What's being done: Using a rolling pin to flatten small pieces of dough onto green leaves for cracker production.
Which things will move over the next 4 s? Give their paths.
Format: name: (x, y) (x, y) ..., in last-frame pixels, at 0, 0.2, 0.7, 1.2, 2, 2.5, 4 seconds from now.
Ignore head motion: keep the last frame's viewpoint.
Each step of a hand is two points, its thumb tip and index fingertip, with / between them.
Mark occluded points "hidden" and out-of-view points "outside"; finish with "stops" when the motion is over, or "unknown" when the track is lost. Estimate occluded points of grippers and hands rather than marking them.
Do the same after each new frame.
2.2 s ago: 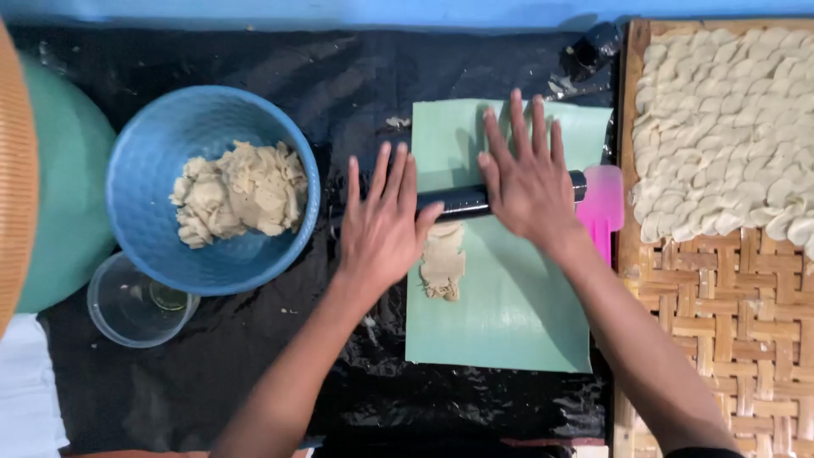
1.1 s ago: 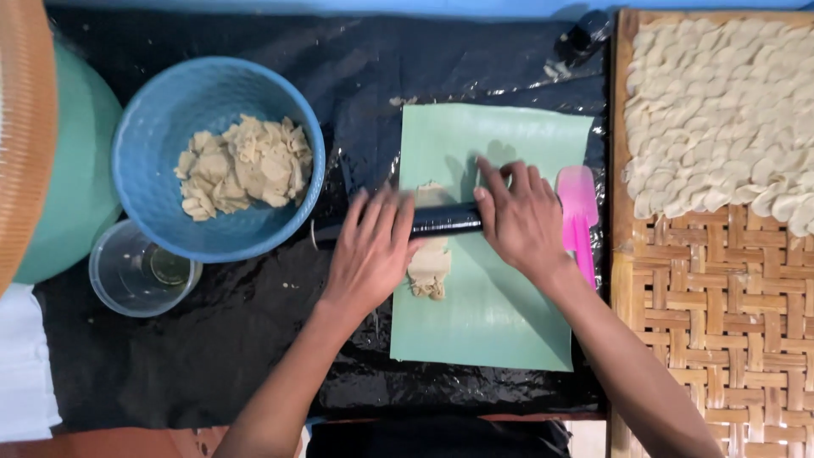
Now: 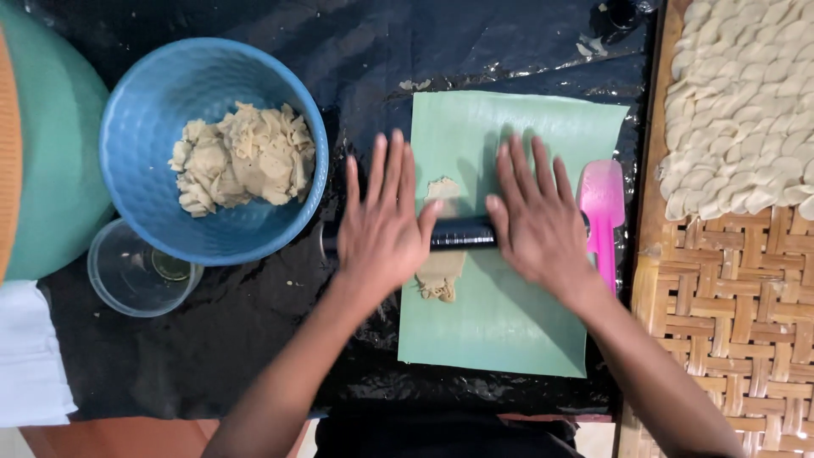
black rolling pin: (455, 234) (454, 241) (456, 254) (463, 191) (454, 232) (454, 202) (452, 163)
left hand: (439, 198)/(404, 147) (444, 214)/(402, 151) (428, 270)/(405, 223) (436, 121)/(399, 65) (420, 251)/(410, 211) (431, 184)/(403, 133) (400, 236)/(378, 192)
right hand: (490, 199)/(507, 145) (490, 217)/(511, 159) (483, 268)/(502, 218) (492, 123)/(504, 72) (496, 234)/(515, 203) (484, 180)/(499, 127) (590, 260)/(639, 223)

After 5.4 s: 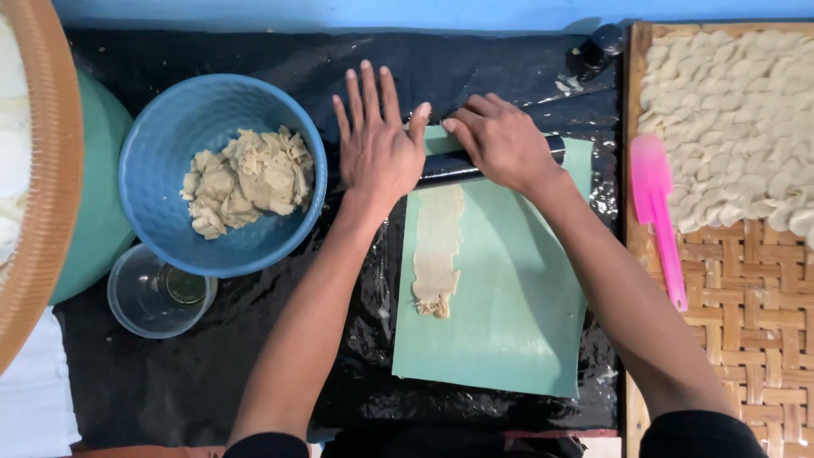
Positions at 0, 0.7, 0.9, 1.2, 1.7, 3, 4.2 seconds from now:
black rolling pin: (449, 167) (458, 215) (467, 263) (463, 234) (459, 181) (457, 182) (456, 218)
green leaf sheet with dough strip: (493, 260) (493, 260) (493, 260) (493, 260) (493, 260) (493, 260) (504, 212)
left hand: (423, 110)/(379, 71) (434, 248)/(426, 200) (446, 290)/(437, 254) (443, 243)/(420, 198) (429, 112)/(385, 66) (447, 164)/(413, 117) (404, 261)/(382, 212)
right hand: (451, 126)/(460, 124) (495, 195)/(496, 181) (495, 281)/(503, 244) (491, 232)/(491, 188) (477, 123)/(480, 91) (476, 161)/(486, 120) (517, 95)/(526, 69)

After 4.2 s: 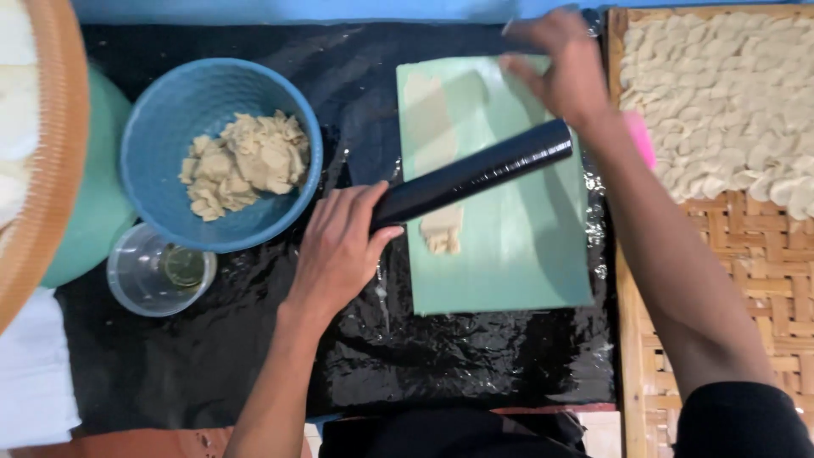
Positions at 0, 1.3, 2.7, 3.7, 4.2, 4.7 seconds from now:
black rolling pin: (448, 186) (460, 248) (464, 197) (467, 222) (468, 209) (469, 220)
green leaf sheet with dough strip: (495, 186) (483, 153) stops
left hand: (399, 230)/(377, 181) (422, 268)/(418, 228) (414, 234)/(401, 197) (441, 264)/(414, 208) (428, 195)/(400, 155) (430, 236)/(405, 189)
right hand: (503, 74)/(511, 48) (489, 265)/(507, 212) (460, 323)/(472, 277) (490, 213)/(512, 167) (490, 182)/(511, 141) (494, 223)/(520, 176)

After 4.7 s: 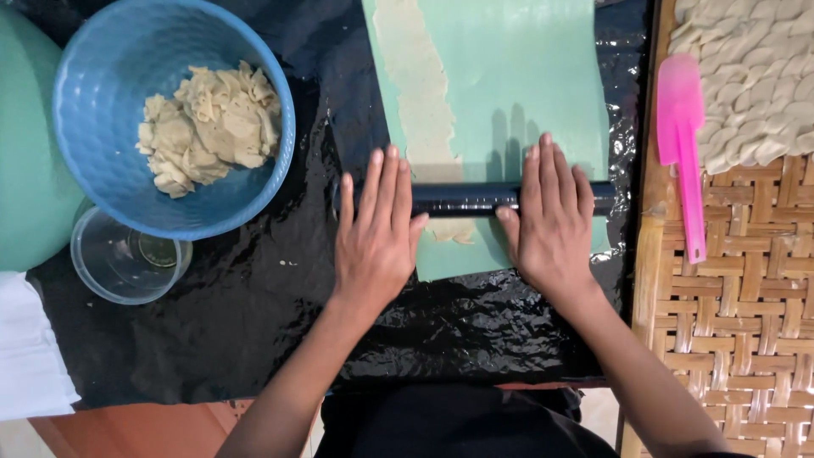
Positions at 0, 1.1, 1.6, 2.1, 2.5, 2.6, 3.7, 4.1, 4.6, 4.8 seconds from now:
black rolling pin: (473, 200) (467, 184) (470, 205) (475, 204) (466, 145) (465, 156) (477, 213) (481, 225) (461, 170) (457, 170)
green leaf sheet with dough strip: (492, 123) (492, 123) (492, 123) (492, 123) (492, 123) (492, 123) (492, 123) (489, 122) (486, 93) (486, 93)
left hand: (428, 218)/(398, 163) (412, 227)/(401, 181) (436, 272)/(419, 216) (421, 191)/(401, 154) (413, 60)/(372, 3) (414, 79)/(373, 23) (432, 228)/(400, 177) (402, 242)/(409, 209) (407, 189)/(393, 143) (415, 128)/(379, 77)
right hand: (502, 204)/(536, 147) (508, 204)/(514, 182) (493, 197)/(517, 138) (512, 186)/(531, 132) (517, 58)/(546, 11) (515, 79)/(544, 30) (515, 221)/(546, 167) (500, 282)/(495, 266) (507, 127)/(520, 101) (495, 81)/(524, 32)

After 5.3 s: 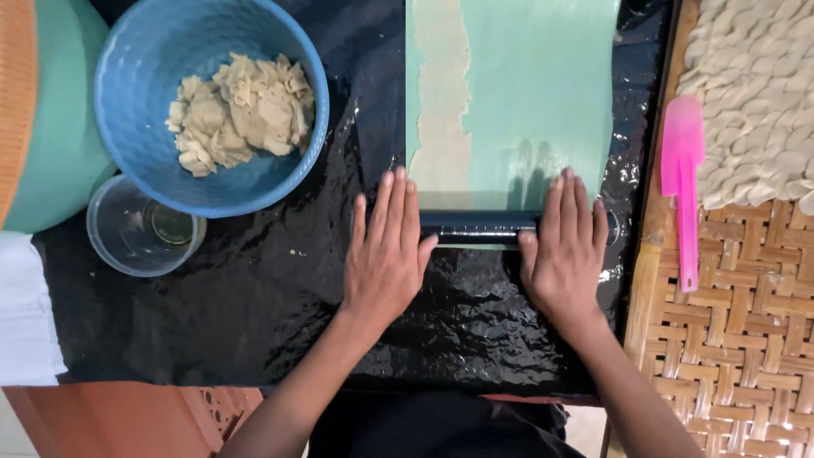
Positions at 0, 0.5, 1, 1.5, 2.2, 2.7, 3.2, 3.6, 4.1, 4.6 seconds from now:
black rolling pin: (483, 228) (483, 266) (480, 299) (484, 247) (483, 212) (486, 207) (484, 270) (485, 232) (484, 159) (482, 227)
left hand: (435, 238)/(408, 186) (416, 309)/(414, 271) (425, 311)/(416, 287) (434, 272)/(421, 231) (447, 193)/(417, 137) (450, 185)/(418, 127) (424, 289)/(423, 255) (429, 256)/(423, 220) (442, 116)/(410, 60) (417, 242)/(417, 201)
right hand: (528, 227)/(559, 180) (525, 306)/(547, 271) (525, 267)/(531, 249) (511, 259)/(530, 222) (516, 179)/(532, 129) (521, 175)/(539, 126) (508, 290)/(530, 243) (506, 256)/(520, 204) (509, 114)/(521, 62) (517, 277)/(527, 246)

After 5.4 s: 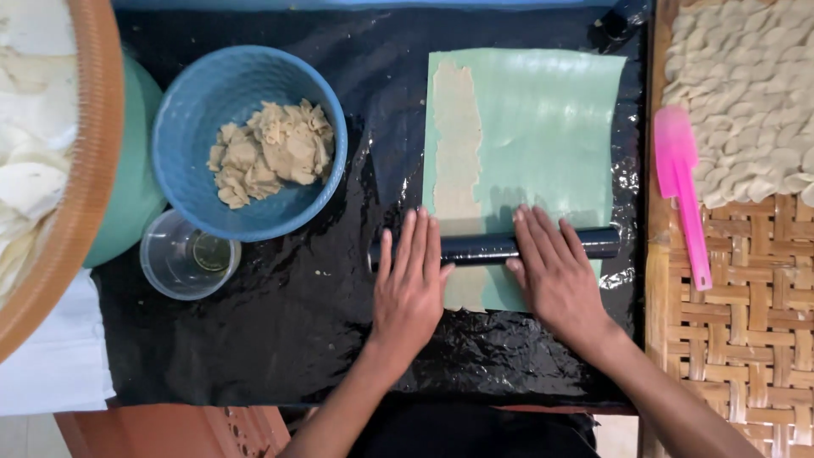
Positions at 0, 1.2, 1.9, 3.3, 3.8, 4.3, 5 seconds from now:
black rolling pin: (493, 249) (493, 208) (487, 170) (499, 214) (500, 235) (501, 207) (500, 223)
left hand: (447, 265)/(431, 220) (459, 209)/(422, 162) (453, 183)/(429, 141) (456, 188)/(433, 150) (460, 245)/(439, 197) (454, 205)/(429, 160) (444, 257)/(435, 214)
right hand: (511, 260)/(519, 213) (493, 209)/(508, 159) (489, 143)/(506, 91) (484, 186)/(482, 141) (490, 220)/(504, 168) (484, 211)/(496, 163) (482, 231)/(500, 180)

